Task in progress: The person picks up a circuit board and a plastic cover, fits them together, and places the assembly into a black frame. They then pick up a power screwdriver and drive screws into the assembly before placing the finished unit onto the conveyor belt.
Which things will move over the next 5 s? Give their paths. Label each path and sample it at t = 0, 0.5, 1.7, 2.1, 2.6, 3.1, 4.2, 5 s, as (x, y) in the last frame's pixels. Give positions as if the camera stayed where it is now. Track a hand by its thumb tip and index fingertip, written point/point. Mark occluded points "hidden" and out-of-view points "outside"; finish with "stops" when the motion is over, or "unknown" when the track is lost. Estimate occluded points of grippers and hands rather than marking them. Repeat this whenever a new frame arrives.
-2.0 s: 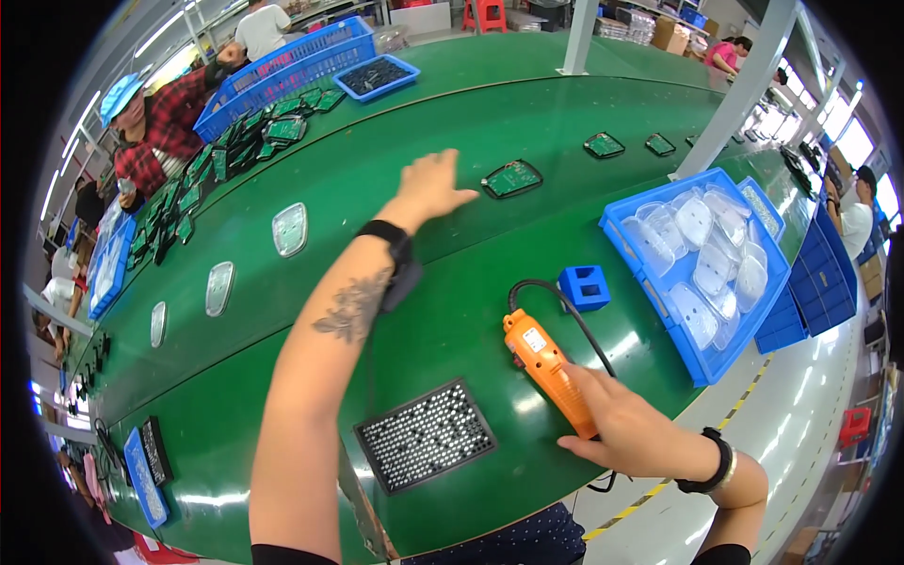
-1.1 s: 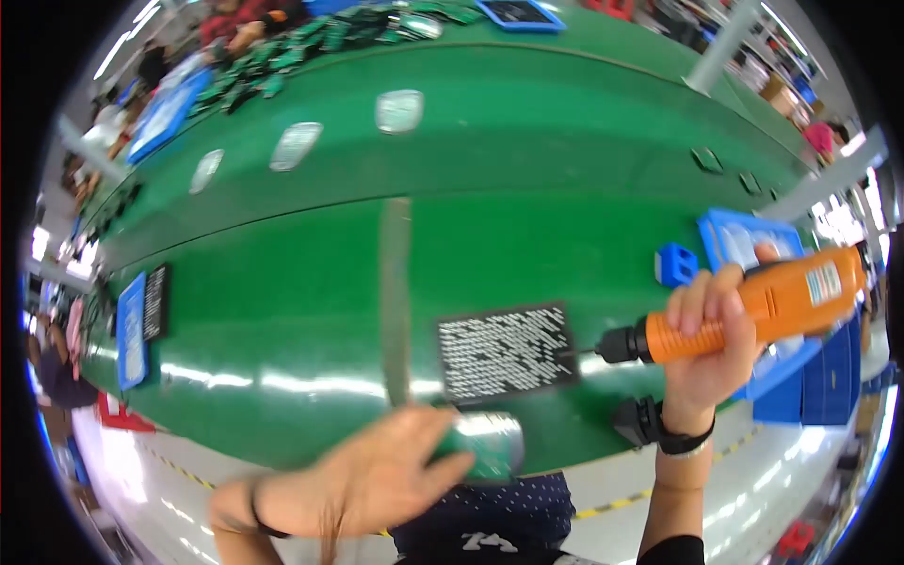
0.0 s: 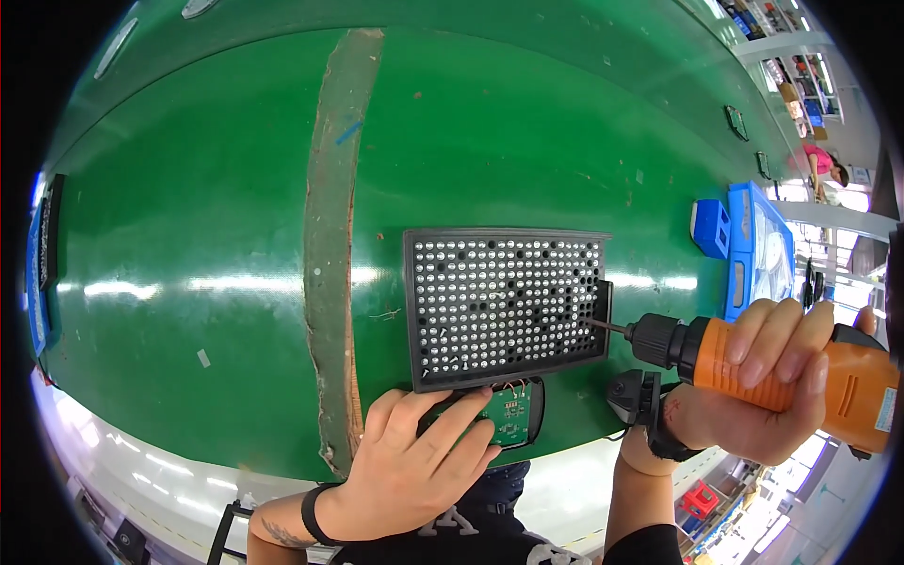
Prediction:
orange power screwdriver: (777, 374) (766, 367) (620, 541) (618, 541) (615, 531) (734, 447) (628, 528) (598, 514)
circuit board in black frame: (497, 415) hidden (505, 415) (505, 416) (504, 417) (524, 416) stops
right hand: (821, 377)/(862, 290) (826, 360)/(807, 365) outside outside outside (793, 499)/(787, 480) unknown

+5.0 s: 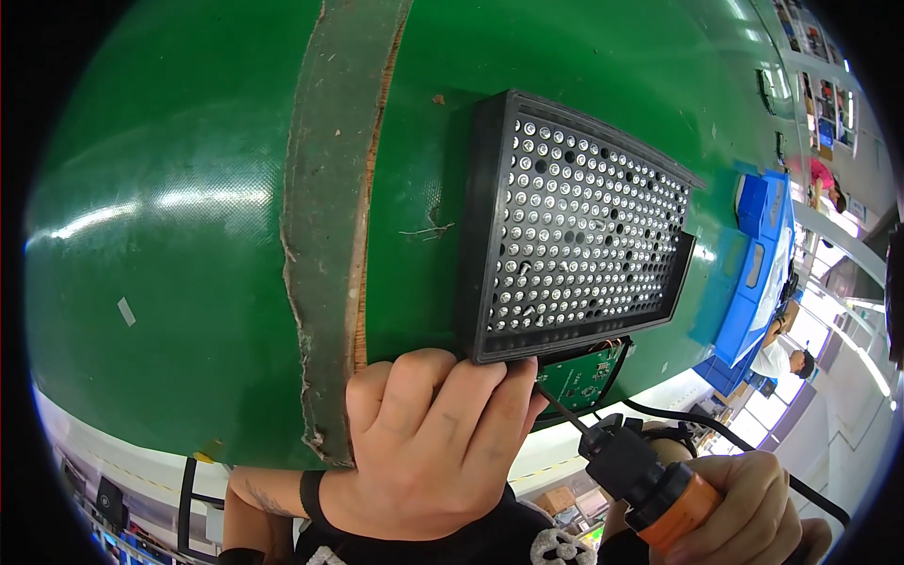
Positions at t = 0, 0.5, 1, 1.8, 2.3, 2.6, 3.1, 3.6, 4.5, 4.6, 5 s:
orange power screwdriver: (685, 516) (683, 515) (679, 514) (845, 467) (769, 297) stops
circuit board in black frame: (568, 381) (569, 382) (564, 379) (558, 376) (538, 368) (540, 379) (613, 403) (617, 428) (586, 450) (593, 438) (580, 439)
clear plastic cover: hidden hidden hidden hidden hidden hidden (731, 508) (629, 471) (589, 450) (598, 439) (583, 439)

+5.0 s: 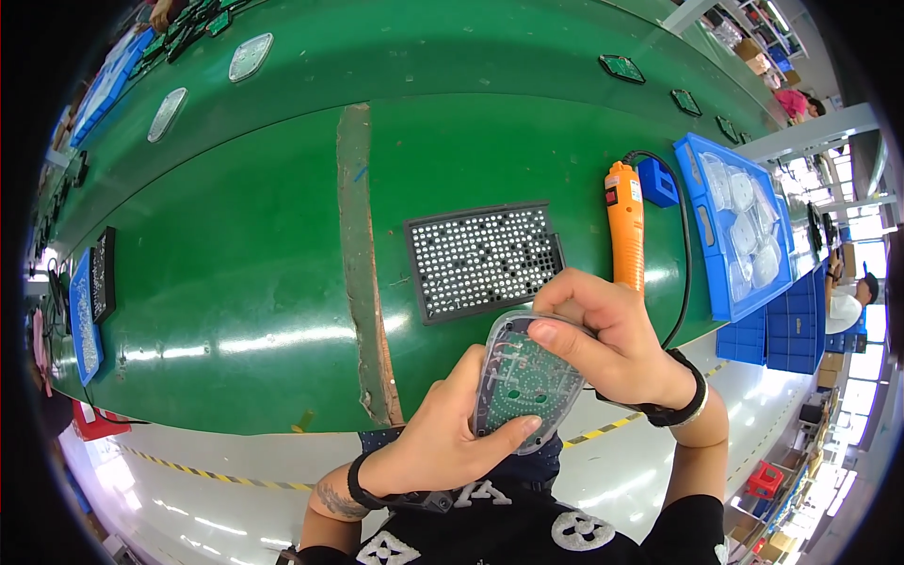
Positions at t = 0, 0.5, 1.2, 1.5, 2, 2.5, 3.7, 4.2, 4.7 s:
orange power screwdriver: (624, 230) (628, 245) (665, 247) (809, 289) (750, 261) (692, 245) (607, 441) (591, 430) (587, 430)
circuit board in black frame: (527, 384) (360, 73) (304, 36) (304, 36) (304, 36) (304, 36) hidden hidden hidden
circuit board in black frame: (621, 68) (621, 68) (627, 75) (666, 58) (489, 395) (499, 365) (502, 362) (508, 365) (509, 364)
clear plastic cover: (530, 384) (360, 73) (304, 36) (304, 36) (304, 36) (304, 36) hidden hidden hidden
left hand: (538, 424)/(522, 361) (364, 57)/(351, 56) (613, 96)/(613, 72) (643, 76)/(644, 62) (471, 439)/(487, 402) (488, 411)/(497, 372) (487, 400)/(495, 369) (485, 403)/(494, 372) unknown
right hand: (538, 343)/(541, 324) (641, 243)/(648, 227) (649, 302)/(660, 242) (779, 326)/(772, 261) (731, 230)/(776, 175) (704, 214)/(731, 160) (658, 539)/(755, 500) (633, 526)/(734, 489) (631, 524)/(731, 479)

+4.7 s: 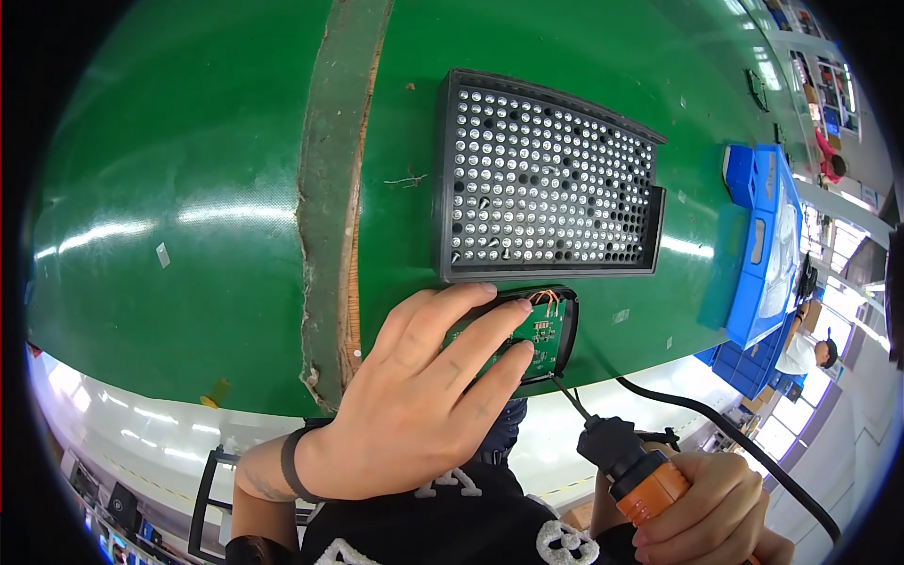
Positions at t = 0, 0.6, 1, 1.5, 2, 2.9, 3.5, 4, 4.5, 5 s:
orange power screwdriver: (661, 501) (664, 502) (666, 502) (666, 510) (798, 484) (821, 357) (837, 317) (708, 483) (699, 479) (715, 555)
circuit board in black frame: (537, 336) (539, 334) (539, 336) (548, 334) (538, 335) (520, 343) (561, 333) (569, 335) stops

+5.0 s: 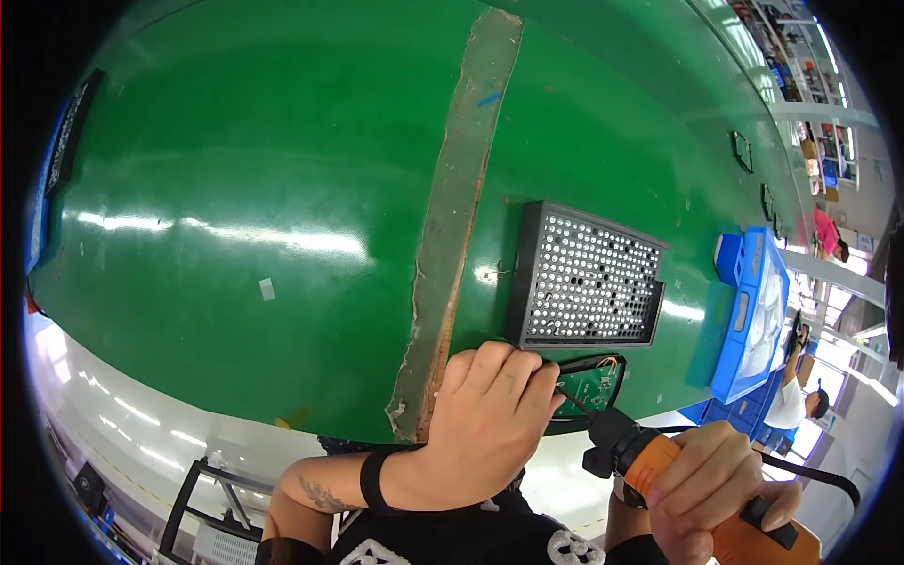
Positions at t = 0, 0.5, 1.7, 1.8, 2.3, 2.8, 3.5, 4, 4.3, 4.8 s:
orange power screwdriver: (692, 494) (722, 526) (708, 271) (730, 285) stops
circuit board in black frame: (583, 388) (592, 384) (577, 384) (576, 386) (519, 353) (628, 374) (631, 453) (618, 433) (617, 439) (588, 423)
clear plastic cover: hidden hidden hidden hidden (754, 270) (749, 459) (642, 472) (618, 433) (617, 439) (588, 423)
left hand: (547, 405)/(558, 372) (552, 395)/(561, 362) (564, 404)/(582, 359) (561, 405)/(578, 363) (547, 375)/(542, 313) (678, 394)/(656, 250) (637, 486)/(669, 340) (603, 452)/(629, 348) (597, 456)/(614, 370) (570, 441)/(566, 386)
right hand: (688, 547)/(797, 517) (679, 548)/(786, 531) (674, 303)/(697, 241) (698, 327)/(714, 259) (739, 279)/(759, 268) (786, 400)/(800, 379) (686, 429)/(727, 409) (644, 435)/(652, 372) (644, 423)/(648, 382) (640, 404)/(656, 359)

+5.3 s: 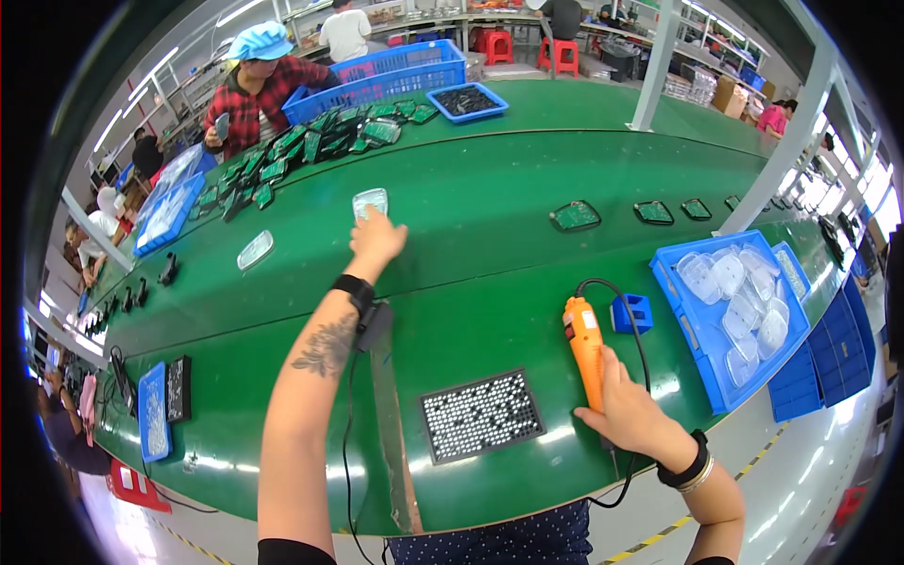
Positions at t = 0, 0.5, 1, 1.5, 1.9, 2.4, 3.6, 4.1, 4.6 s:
orange power screwdriver: (589, 356) (582, 356) (580, 347) (579, 335) (587, 339) (585, 335) (623, 405) (621, 391) (621, 388)
circuit board in black frame: (370, 206) (351, 212) (351, 212) (351, 212) (351, 212) (351, 212) (351, 212) hidden hidden
circuit board in black frame: (575, 216) (572, 218) (550, 232) (526, 503) (512, 489) (503, 473) (485, 490) stops
clear plastic cover: (370, 206) (351, 212) (351, 212) (351, 212) (351, 212) (351, 212) (351, 212) hidden hidden
left hand: (403, 225)/(371, 206) (570, 237)/(565, 208) (543, 263)/(538, 240) (513, 523)/(517, 494) (503, 510)/(507, 481) (496, 494)/(500, 466) (474, 525)/(484, 497) stops
right hand: (580, 413)/(606, 345) (571, 415)/(602, 335) (575, 387)/(597, 317) (575, 366)/(588, 302) (587, 375)/(592, 318) (586, 360)/(600, 301) (586, 390)/(640, 329) (582, 377)/(621, 324) (580, 375)/(630, 318)

